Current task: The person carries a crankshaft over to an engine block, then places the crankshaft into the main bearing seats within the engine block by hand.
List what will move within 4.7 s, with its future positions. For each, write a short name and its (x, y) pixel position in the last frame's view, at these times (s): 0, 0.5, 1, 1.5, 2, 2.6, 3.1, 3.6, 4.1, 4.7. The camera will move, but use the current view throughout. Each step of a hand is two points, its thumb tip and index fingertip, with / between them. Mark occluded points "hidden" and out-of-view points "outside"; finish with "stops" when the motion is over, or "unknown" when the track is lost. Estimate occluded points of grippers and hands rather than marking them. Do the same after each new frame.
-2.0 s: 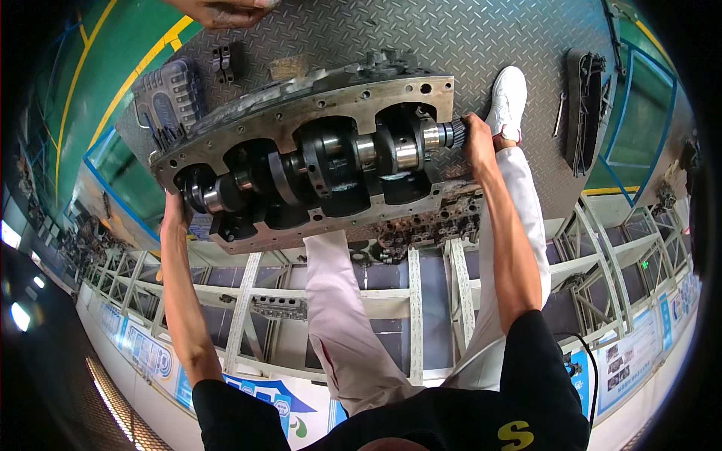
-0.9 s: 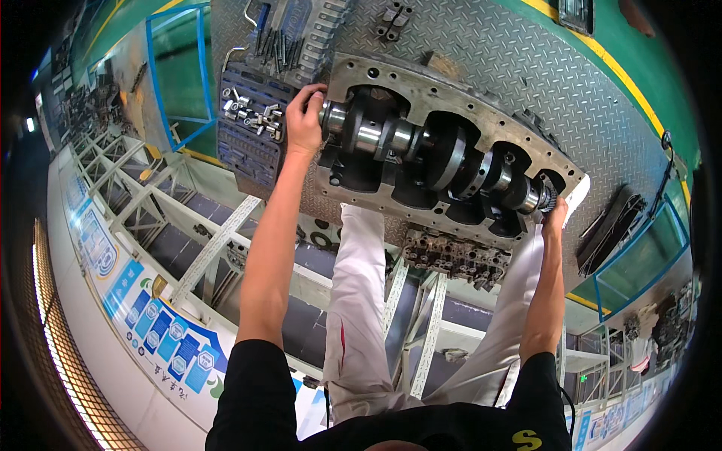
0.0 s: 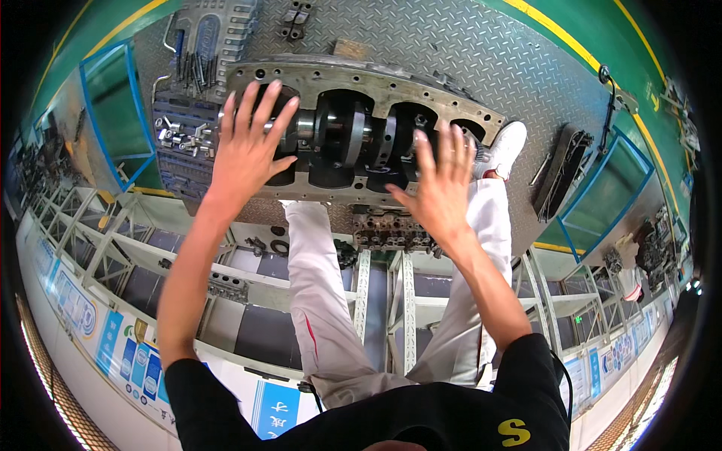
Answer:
steel crankshaft: (359, 135) (363, 137) (364, 134) (366, 131) (357, 131) (355, 132) (361, 129) (368, 134) (380, 126) (334, 125)
left hand: (288, 158)/(297, 102) (273, 146)/(320, 87) (274, 148)/(320, 89) (277, 122)/(315, 69) (282, 96)/(327, 60) (281, 94)/(323, 62) (221, 120)/(209, 114) (239, 92)/(235, 92) (262, 84)/(264, 85) (259, 92)/(260, 82)
right hand: (391, 188)/(418, 131) (435, 171)/(455, 108) (448, 166)/(447, 108) (453, 146)/(463, 91) (452, 129)/(460, 91) (449, 122)/(459, 88) (481, 155)/(488, 148) (480, 141)/(479, 149) (495, 152)/(504, 154) (371, 173)/(395, 170)

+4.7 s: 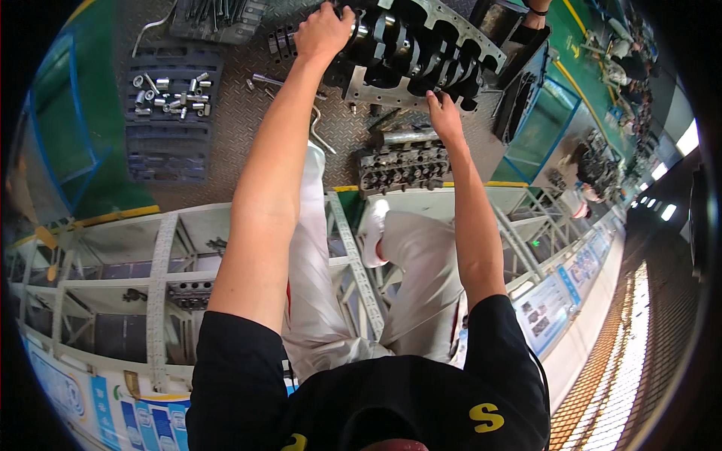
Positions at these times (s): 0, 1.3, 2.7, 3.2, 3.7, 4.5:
steel crankshaft: (406, 51) (418, 55) (423, 62) (421, 64) (418, 62) (414, 61)
left hand: (350, 11)/(332, 8) outside outside outside/(306, 1) outside outside/(277, 6)
right hand: (429, 92)/(436, 94) (424, 89)/(435, 89) (434, 93)/(452, 81) stops

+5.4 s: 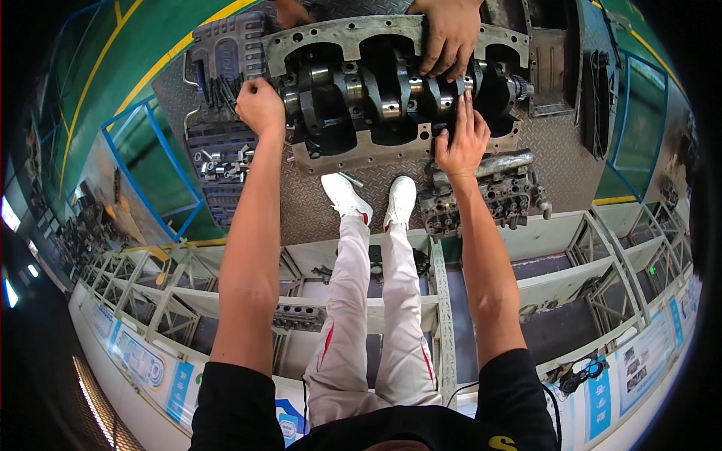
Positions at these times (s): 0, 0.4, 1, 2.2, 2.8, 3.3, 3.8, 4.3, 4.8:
steel crankshaft: (406, 95) (403, 91) (398, 93) (406, 98) (372, 87) (376, 92) stops
left hand: (258, 78)/(260, 80) (260, 80)/(263, 83) (262, 84)/(266, 84) (260, 82)/(265, 83) (280, 72)/(277, 70) (246, 104)/(237, 95) (255, 88)/(242, 83) (248, 80)/(247, 79) (234, 96)/(224, 93)
right hand: (445, 130)/(463, 97) (445, 131)/(463, 96) (447, 133)/(464, 98) (445, 131)/(463, 97) (457, 129)/(474, 98) (461, 127)/(478, 97) (465, 116)/(474, 90) (470, 114)/(482, 89) (459, 111)/(473, 91)

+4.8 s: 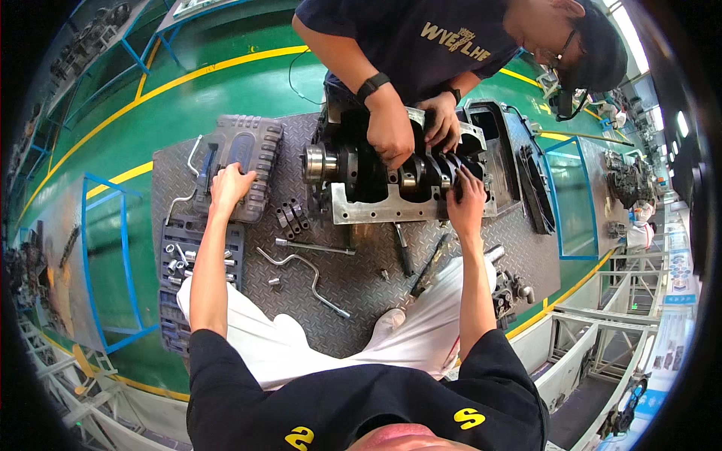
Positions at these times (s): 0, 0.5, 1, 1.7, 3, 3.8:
long black bolt: hidden (338, 180) (348, 179) (320, 203) (285, 184) (288, 182)
long black bolt: hidden (349, 199) (378, 181) (415, 168) (402, 170) (403, 177)
left hand: (251, 173)/(238, 171) (337, 182)/(329, 194) (366, 173)/(354, 181) (307, 188)/(297, 202) (272, 174)/(268, 190) (282, 172)/(281, 186)
right hand: (453, 186)/(460, 167) (337, 219)/(345, 187) (367, 193)/(370, 165) (406, 169)/(414, 160) (397, 175)/(410, 172) (399, 180)/(412, 180)

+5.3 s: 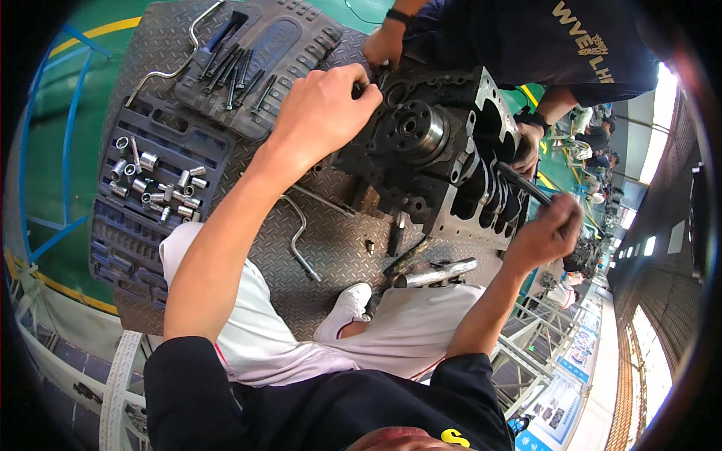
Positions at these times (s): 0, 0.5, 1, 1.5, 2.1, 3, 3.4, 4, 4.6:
long black bolt: (358, 89) (360, 92) (356, 92) (354, 97) (345, 95) (347, 99) (350, 98) (345, 101) (351, 99)
long black bolt: (523, 184) (533, 164) (534, 159) (483, 143) (489, 121) (489, 128) (507, 174) (492, 168) (501, 183)
left hand: (376, 88)/(358, 90) (377, 89)/(358, 91) (372, 91)/(352, 90) (371, 91)/(352, 90) (363, 93)/(343, 91) (364, 99)/(345, 99) (368, 97)/(348, 94) (360, 101)/(343, 99) (370, 98)/(346, 92)
right hand: (566, 197)/(556, 195) (575, 172)/(567, 173) (568, 155)/(563, 161) (503, 130)/(509, 137) (507, 109)/(514, 130) (518, 113)/(523, 128) (548, 162)/(545, 177) (535, 166)/(532, 168) (536, 173)/(532, 188)

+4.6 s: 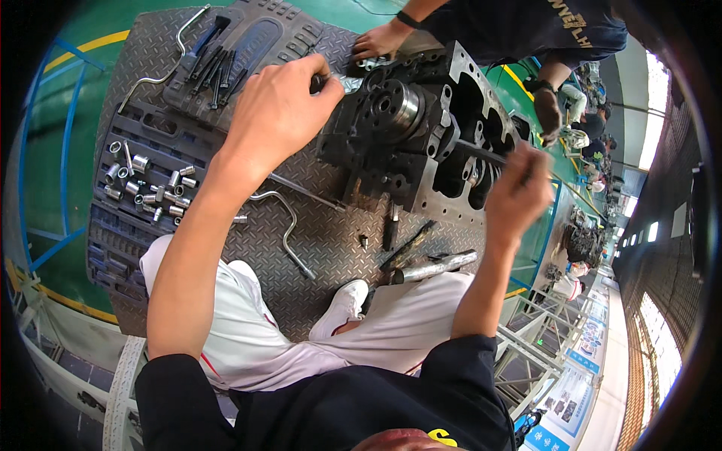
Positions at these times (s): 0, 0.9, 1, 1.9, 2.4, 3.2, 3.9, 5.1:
long black bolt: (318, 82) (334, 91) (331, 89) (336, 92) (342, 98) (337, 99) (386, 86) (383, 82)
long black bolt: (483, 154) (435, 153) (427, 150) (424, 151) (427, 148) (427, 150) (436, 147) (430, 138)
left hand: (336, 79)/(315, 77) (352, 92)/(329, 88) (348, 90)/(327, 86) (357, 92)/(334, 87) (364, 100)/(340, 95) (358, 100)/(334, 95) (422, 90)/(396, 80) (415, 88)/(393, 82)
right hand: (518, 140)/(516, 157) (446, 157)/(460, 138) (448, 164)/(463, 133) (450, 163)/(458, 146) (448, 160)/(452, 137) (438, 151)/(460, 155) (456, 170)/(451, 139) (428, 144)/(444, 144)

